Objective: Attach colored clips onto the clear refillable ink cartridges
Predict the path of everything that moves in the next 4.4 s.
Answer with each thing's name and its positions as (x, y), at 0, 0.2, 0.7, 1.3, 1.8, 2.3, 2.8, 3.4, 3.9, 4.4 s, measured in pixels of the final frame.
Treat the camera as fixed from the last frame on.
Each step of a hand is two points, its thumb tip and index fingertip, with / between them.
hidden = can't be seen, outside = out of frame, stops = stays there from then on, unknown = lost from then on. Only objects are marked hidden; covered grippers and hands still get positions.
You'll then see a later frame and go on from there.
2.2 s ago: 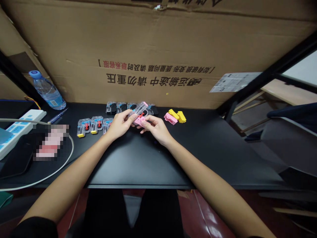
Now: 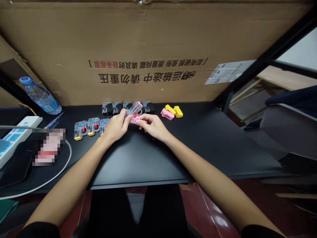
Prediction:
clear cartridge with pink base: (134, 110) (134, 110) (134, 109) (134, 109) (134, 108) (135, 108) (135, 108) (132, 120) (131, 117) (130, 116)
pink plastic clip: (137, 120) (136, 120) (136, 120) (136, 119) (137, 120) (141, 119) (143, 119) (139, 111) stops
left hand: (132, 116)/(129, 117) (131, 115)/(129, 119) (132, 115)/(129, 118) (132, 114)/(128, 120) (133, 113)/(128, 121) (134, 115)/(129, 121) (134, 114)/(131, 119) (133, 113)/(131, 110) (134, 114)/(132, 114) (134, 111)/(133, 114)
right hand: (135, 120)/(136, 123) (135, 120)/(137, 124) (136, 120)/(138, 123) (137, 119)/(139, 122) (137, 119)/(140, 123) (135, 120)/(142, 112) (135, 120)/(135, 114) (148, 117)/(140, 105) (136, 120)/(133, 115) (143, 111)/(139, 111)

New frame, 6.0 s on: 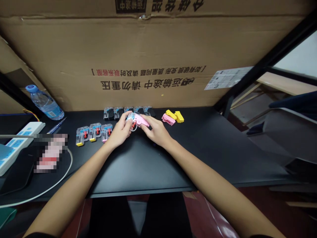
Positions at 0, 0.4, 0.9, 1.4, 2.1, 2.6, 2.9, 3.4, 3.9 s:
left hand: (135, 118)/(133, 113) (134, 116)/(133, 114) (134, 116)/(133, 112) (134, 120)/(135, 115) (134, 121)/(135, 115) (134, 121)/(135, 114) (136, 120)/(136, 114) (134, 115)/(135, 117) (137, 121)/(135, 125)
right hand: (140, 124)/(137, 115) (141, 124)/(136, 114) (141, 126)/(135, 114) (140, 129)/(136, 115) (140, 129)/(136, 114) (141, 128)/(136, 113) (142, 129)/(136, 113) (146, 116)/(144, 119) (143, 118)/(145, 126)

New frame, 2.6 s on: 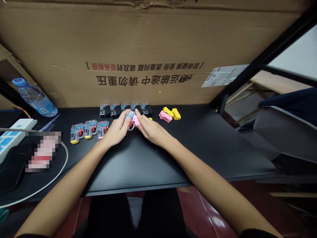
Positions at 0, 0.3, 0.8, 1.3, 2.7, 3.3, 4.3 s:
clear cartridge with pink base: (130, 118) (130, 118) (128, 112) (129, 113) (132, 112) (132, 113) (129, 109)
pink plastic clip: (137, 121) (138, 120) (145, 114) (139, 118) (146, 108) (144, 110) (134, 115)
left hand: (131, 118)/(132, 111) (133, 117)/(133, 111) (130, 112)/(132, 114) (134, 118)/(131, 122) (134, 119)/(132, 120) (134, 120)/(132, 121) (132, 118)/(130, 117)
right hand: (138, 125)/(133, 109) (138, 126)/(133, 109) (143, 113)/(141, 116) (140, 115)/(142, 123) (146, 109)/(146, 115) (147, 108)/(147, 115) (133, 123)/(133, 124)

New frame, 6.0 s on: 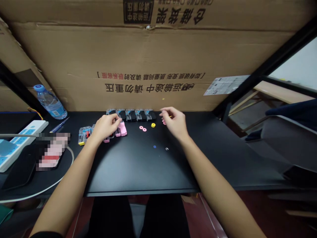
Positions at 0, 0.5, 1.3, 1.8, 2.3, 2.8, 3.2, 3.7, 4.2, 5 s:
pink plastic clip: (164, 121) (165, 122) (160, 138) (153, 141) (152, 143) (148, 139) (144, 127) (143, 126) (142, 127) (139, 127)
left hand: (121, 120)/(119, 125) (130, 127)/(124, 133) (130, 127)/(122, 135) (136, 133)/(136, 135) (139, 133)/(138, 131) (137, 135)/(136, 135) (140, 125)/(140, 125) (142, 125)/(141, 123) (142, 127)/(140, 124) (138, 124)/(138, 122)
right hand: (162, 112)/(159, 111) (166, 120)/(165, 120) (155, 139)/(160, 139) (145, 133)/(139, 131) (144, 130)/(147, 133) (143, 140)/(147, 141) (143, 123)/(142, 124) (144, 121)/(142, 121) (142, 123)/(141, 123) (144, 121)/(143, 119)

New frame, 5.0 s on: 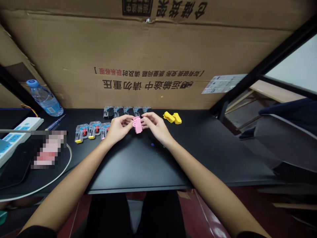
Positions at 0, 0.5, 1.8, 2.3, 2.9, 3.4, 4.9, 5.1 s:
pink plastic clip: (138, 125) (131, 120) (136, 127) (137, 128) (138, 124) (138, 124) (149, 119) (149, 119)
left hand: (137, 122)/(136, 119) (129, 117)/(132, 115) (136, 124)/(137, 125) (135, 122)/(136, 126) (138, 128)/(140, 123) (138, 128)/(140, 123) (110, 138)/(115, 118) (111, 134)/(117, 118)
right hand: (143, 118)/(142, 117) (141, 129)/(140, 129) (137, 127)/(139, 126) (138, 130)/(139, 130) (141, 126)/(139, 125) (141, 125)/(139, 125) (148, 114)/(147, 114) (146, 115)/(147, 114)

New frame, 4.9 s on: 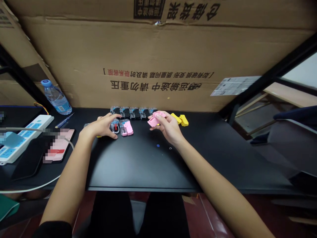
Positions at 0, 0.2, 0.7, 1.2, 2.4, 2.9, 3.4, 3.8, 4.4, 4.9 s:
pink plastic clip: (156, 120) (155, 120) (151, 122) (149, 125) (149, 127) (148, 127) (151, 125) (151, 129) (150, 123) (151, 121)
clear cartridge with pink base: (114, 127) (115, 125) (133, 116) (138, 120) (141, 123) (140, 123) (141, 124) (143, 124) (141, 114) (143, 114)
left hand: (116, 137)/(121, 118) (117, 133)/(123, 118) (135, 114)/(134, 105) (140, 117)/(139, 109) (141, 122)/(143, 110) (142, 122)/(144, 111) (141, 119)/(143, 113) (145, 129)/(147, 123) (142, 120)/(139, 123) (136, 117)/(138, 105)
right hand: (155, 115)/(154, 115) (153, 116)/(154, 115) (146, 121)/(145, 123) (144, 126)/(142, 124) (145, 124)/(146, 131) (144, 126)/(143, 130) (146, 121)/(148, 130) (148, 119)/(145, 133) (145, 122)/(144, 125) (151, 115)/(149, 125)

